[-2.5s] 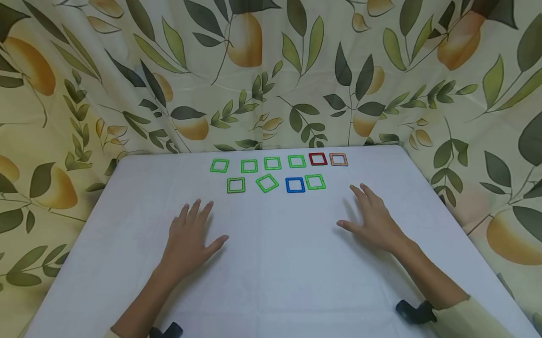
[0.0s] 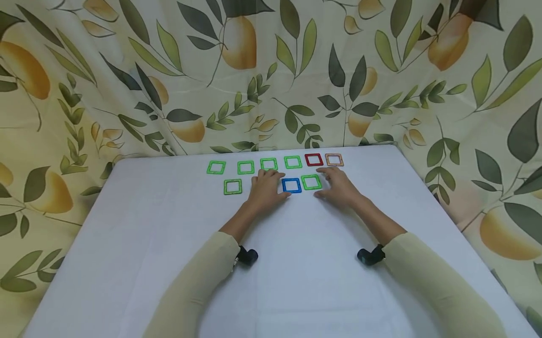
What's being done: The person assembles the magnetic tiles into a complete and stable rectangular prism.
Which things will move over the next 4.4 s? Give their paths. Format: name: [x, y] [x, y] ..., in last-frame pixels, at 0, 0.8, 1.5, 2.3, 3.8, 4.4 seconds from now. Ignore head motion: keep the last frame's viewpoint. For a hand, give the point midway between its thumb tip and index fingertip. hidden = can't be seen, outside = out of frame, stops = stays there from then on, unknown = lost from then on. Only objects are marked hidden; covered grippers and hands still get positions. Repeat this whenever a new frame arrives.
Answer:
blue square magnetic tile: [291, 186] [291, 186] [293, 185] [294, 185] [292, 195] [290, 199]
green square magnetic tile: [312, 182] [311, 182] [312, 184] [311, 184] [311, 193] [309, 196]
left hand: [297, 184] [300, 185] [301, 183] [302, 184] [275, 182] [276, 183]
right hand: [324, 182] [321, 182] [321, 183] [317, 184] [314, 194] [311, 197]

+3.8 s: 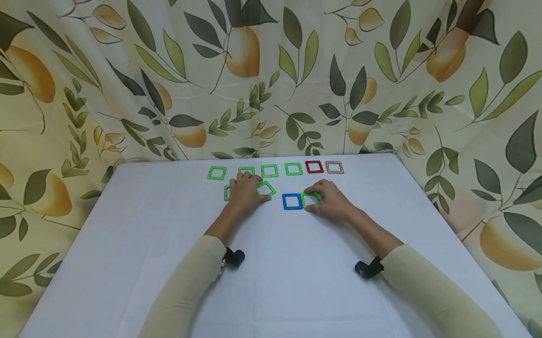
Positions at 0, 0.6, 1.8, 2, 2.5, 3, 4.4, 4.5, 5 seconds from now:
green square magnetic tile: [265, 190] [266, 190] [268, 189] [269, 187] [271, 186] [274, 187] [280, 196] stops
left hand: [276, 187] [276, 189] [279, 188] [279, 187] [282, 187] [284, 189] [290, 198] stops

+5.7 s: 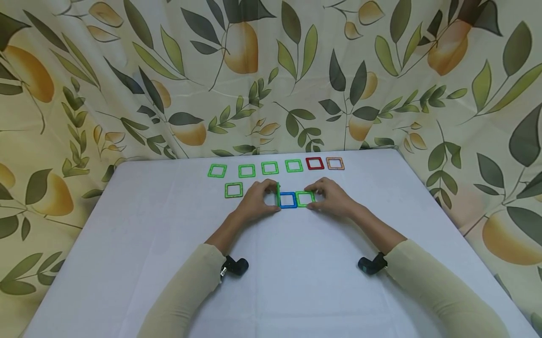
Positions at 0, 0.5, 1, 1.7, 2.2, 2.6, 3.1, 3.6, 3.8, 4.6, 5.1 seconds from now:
right hand: [315, 198] [315, 197] [324, 186] [340, 174] [349, 170] [351, 168] [351, 166] [349, 162] [350, 161] [347, 163] [351, 166]

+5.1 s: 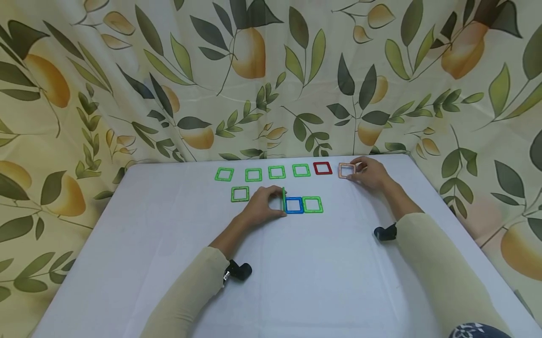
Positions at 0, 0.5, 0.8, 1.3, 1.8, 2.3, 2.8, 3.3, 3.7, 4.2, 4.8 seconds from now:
orange square magnetic tile: [346, 171] [348, 171] [348, 171] [346, 174] [342, 179] [330, 186] [323, 190] [316, 194] [309, 198] [301, 202] [294, 205]
right hand: [360, 170] [364, 172] [364, 172] [363, 177] [358, 180] [348, 187] [340, 191] [333, 195] [326, 199] [317, 203] [312, 205]

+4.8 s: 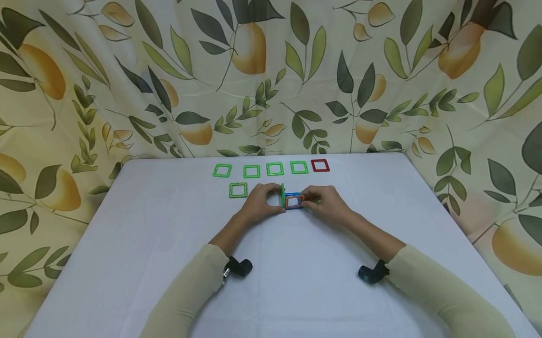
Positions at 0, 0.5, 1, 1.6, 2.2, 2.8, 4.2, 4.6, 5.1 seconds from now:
right hand: [310, 202] [310, 204] [311, 204] [311, 205] [320, 192] [333, 173] [334, 163] [337, 165] [338, 170]

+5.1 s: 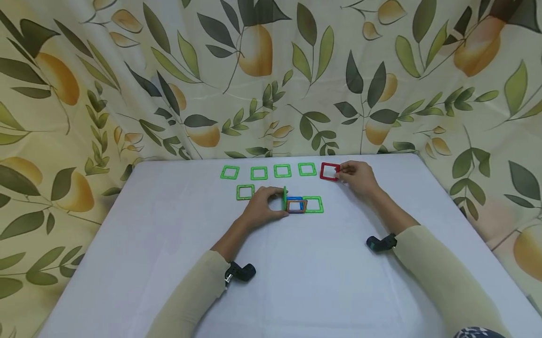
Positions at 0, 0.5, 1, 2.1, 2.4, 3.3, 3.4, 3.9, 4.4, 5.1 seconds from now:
blue square magnetic tile: [295, 204] [295, 204] [295, 204] [295, 204] [295, 204] [295, 204] [295, 204] [294, 203] [293, 206] [286, 211]
green square magnetic tile: [314, 205] [314, 205] [314, 205] [314, 205] [314, 205] [314, 205] [314, 205] [313, 205] [309, 216] [288, 230]
orange square magnetic tile: [296, 207] [296, 207] [296, 207] [296, 207] [296, 207] [296, 207] [296, 207] [294, 206] [290, 209] [279, 208]
red square magnetic tile: [329, 172] [327, 180] [324, 188] [316, 206] [314, 205] [315, 206] [315, 205] [314, 209] [305, 220] [278, 227]
right hand: [347, 172] [345, 181] [342, 188] [334, 205] [333, 206] [333, 206] [332, 207] [328, 216] [314, 229] [294, 239]

